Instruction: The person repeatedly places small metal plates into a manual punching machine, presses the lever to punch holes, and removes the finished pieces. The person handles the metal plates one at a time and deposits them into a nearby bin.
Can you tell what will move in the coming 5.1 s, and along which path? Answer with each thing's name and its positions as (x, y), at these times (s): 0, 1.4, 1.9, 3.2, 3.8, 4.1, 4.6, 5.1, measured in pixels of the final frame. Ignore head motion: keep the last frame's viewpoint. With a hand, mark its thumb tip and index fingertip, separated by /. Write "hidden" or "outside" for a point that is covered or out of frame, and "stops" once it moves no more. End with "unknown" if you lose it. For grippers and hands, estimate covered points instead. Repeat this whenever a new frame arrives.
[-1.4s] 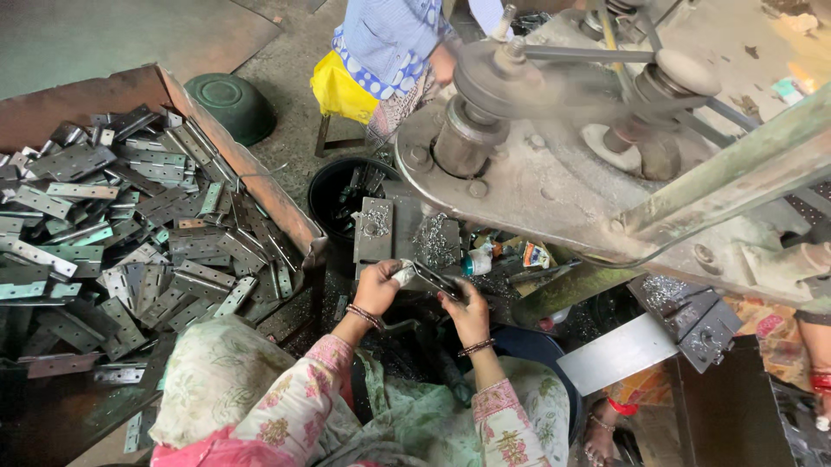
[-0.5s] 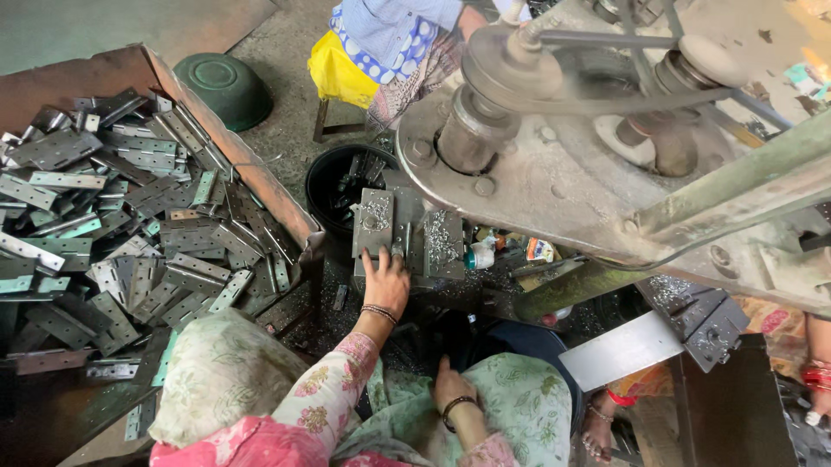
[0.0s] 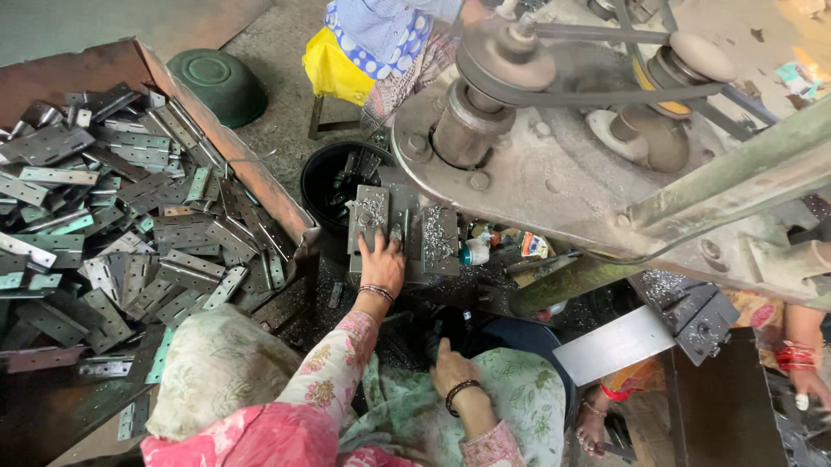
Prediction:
machine lever with dark grip: (438, 350) (429, 360) (434, 348) (439, 334) (433, 335) (431, 338) (434, 343) (430, 354)
steel hinge plate: (404, 230) (405, 216) (408, 208) stops
steel hinge plate: hidden hidden hidden hidden (246, 278) (352, 250) (402, 250) (398, 241)
left hand: (402, 259)/(397, 253) (399, 253)/(397, 241) (405, 248)/(401, 239) (245, 288)/(236, 277) (252, 273)/(220, 257) (366, 268)/(350, 246) (402, 281)/(396, 269) (399, 273)/(391, 266)
right hand: (428, 369)/(438, 350) (415, 368)/(440, 344) (424, 370)/(442, 350) (450, 357)/(469, 339) (440, 358)/(459, 341) (432, 361)/(451, 342) (426, 365)/(443, 346) (420, 370)/(435, 350)

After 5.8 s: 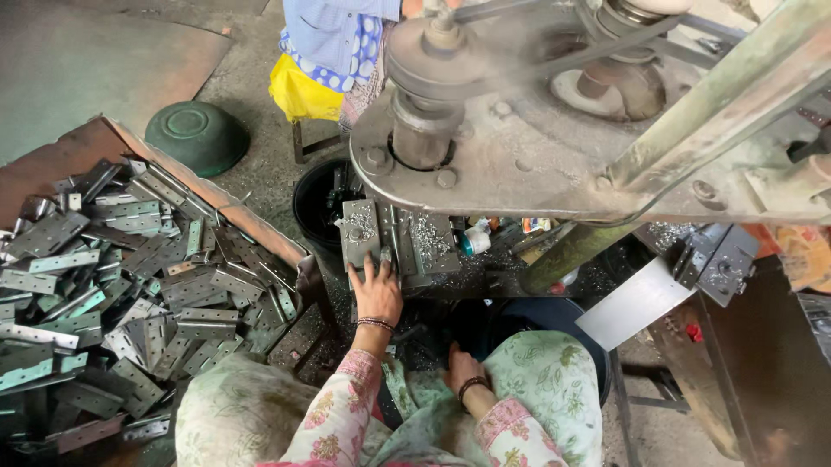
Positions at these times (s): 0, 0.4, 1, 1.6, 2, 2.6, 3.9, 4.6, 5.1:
machine lever with dark grip: (449, 355) (450, 355) (454, 354) (458, 355) (460, 349) (455, 332) (457, 349) stops
steel hinge plate: (395, 243) (394, 230) (396, 229) (397, 219) (394, 214) (407, 278) (402, 247) (399, 239) (398, 223)
left hand: (394, 281)/(391, 271) (396, 266)/(392, 262) (396, 249)/(392, 247) (399, 236)/(396, 231) (400, 233)/(395, 228) (406, 306)/(403, 289) (413, 277)/(404, 268) (411, 266)/(402, 255) (406, 251)/(400, 242)
right hand: (442, 366)/(453, 344) (440, 365)/(456, 344) (441, 364)/(459, 339) (445, 365)/(461, 344) (446, 365)/(461, 344) (449, 341)/(464, 325) (450, 365)/(462, 328) stops

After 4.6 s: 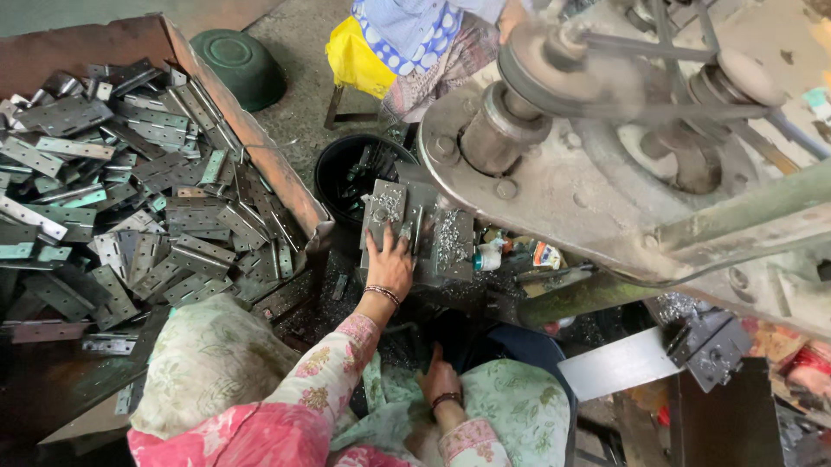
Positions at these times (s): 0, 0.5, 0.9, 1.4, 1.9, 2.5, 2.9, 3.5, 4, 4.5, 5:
machine lever with dark grip: (431, 355) (434, 358) (439, 349) (430, 355) (451, 334) (448, 336) (437, 345) (437, 343) (437, 357) (441, 347) (436, 354)
steel hinge plate: (415, 232) (419, 216) (420, 212) (420, 205) (419, 202) (419, 202) (419, 202) (419, 202) (419, 202) (419, 202) hidden
steel hinge plate: hidden hidden hidden hidden (217, 253) (197, 262) (345, 235) (415, 253) (417, 237) (417, 226) (419, 218)
left hand: (414, 261)/(408, 248) (414, 245)/(410, 235) (416, 237)/(413, 225) (418, 241)/(417, 228) (257, 242)/(216, 238) (215, 249)/(161, 253) (355, 250)/(332, 213) (416, 283)/(415, 263) (423, 267)/(419, 254) (415, 263)/(411, 254) (414, 255)/(410, 251)
right hand: (418, 369)/(441, 335) (422, 368)/(446, 334) (423, 366)/(442, 336) (421, 366)/(441, 339) (454, 360)/(472, 324) (452, 365)/(470, 327) (433, 363)/(452, 328) (429, 364)/(448, 327) (422, 371)/(443, 339) stops

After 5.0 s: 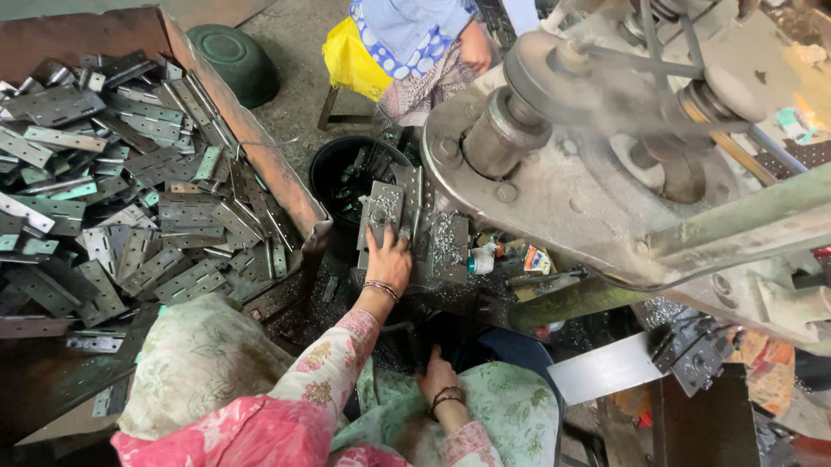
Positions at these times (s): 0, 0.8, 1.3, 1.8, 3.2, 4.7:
steel hinge plate: (413, 221) (416, 209) (418, 205) (408, 267) (411, 254) (414, 225)
left hand: (407, 257)/(402, 254) (411, 234)/(407, 230) (412, 229)/(408, 224) (389, 303)/(391, 286) (403, 284)/(400, 267) (410, 247)/(404, 240)
right hand: (416, 369)/(436, 346) (416, 371)/(434, 346) (415, 369)/(436, 340) (421, 361)/(438, 340) (419, 298)/(417, 272) (420, 375)/(436, 336)

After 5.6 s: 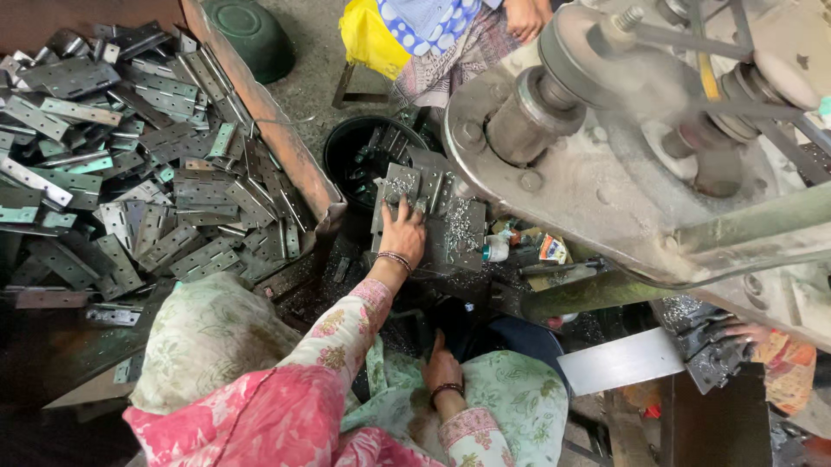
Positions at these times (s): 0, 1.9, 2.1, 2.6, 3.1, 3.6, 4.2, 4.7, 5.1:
machine lever with dark grip: (432, 346) (456, 326) (456, 326) (438, 317) (436, 311) (435, 314) (429, 344) (432, 337) (428, 346)
steel hinge plate: hidden hidden hidden (208, 227) (382, 228) (411, 241) (414, 225) stops
left hand: (425, 232)/(420, 222) (218, 262)/(202, 243) (216, 254)/(209, 237) (222, 233)/(209, 221) (377, 229)/(380, 200) (416, 277)/(406, 255) (412, 255)/(407, 244) (410, 264)/(404, 255) (406, 257)/(404, 245)

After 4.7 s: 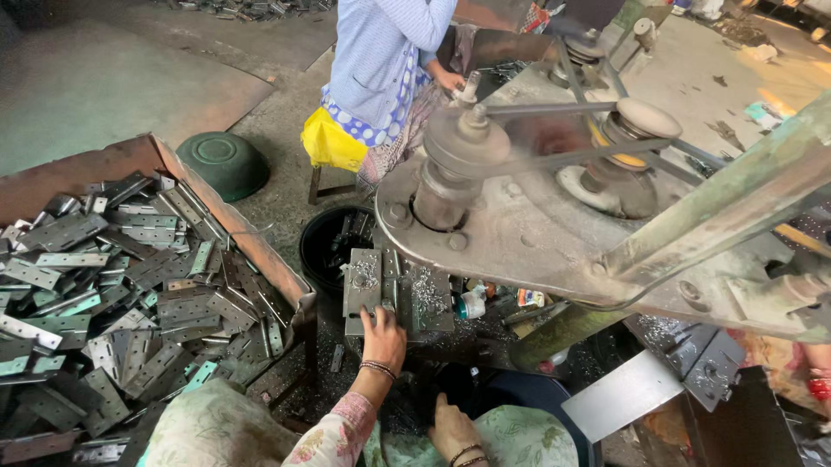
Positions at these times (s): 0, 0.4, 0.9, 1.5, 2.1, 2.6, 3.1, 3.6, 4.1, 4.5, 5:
steel hinge plate: (396, 302) (394, 300) (397, 287) (398, 278) (398, 271) (397, 272) (402, 327) (438, 307) (404, 315) (401, 296) (401, 287)
left hand: (398, 338)/(391, 330) (393, 333)/(389, 321) (395, 319)/(391, 310) (393, 306)/(390, 294) (395, 288)/(391, 281) (395, 299)/(391, 291) (388, 362)/(390, 343) (400, 313)/(404, 296) (403, 347)/(397, 332) (403, 328)/(396, 322) (399, 318)/(396, 311)
right hand: (426, 434)/(439, 395) (427, 436)/(439, 398) (425, 439)/(441, 403) (422, 443)/(441, 401) (422, 436)/(440, 401) (427, 429)/(442, 398) (426, 418)/(441, 396) (440, 318)/(447, 310) (419, 369)/(421, 337) (430, 439)/(441, 390) (430, 429)/(441, 401)

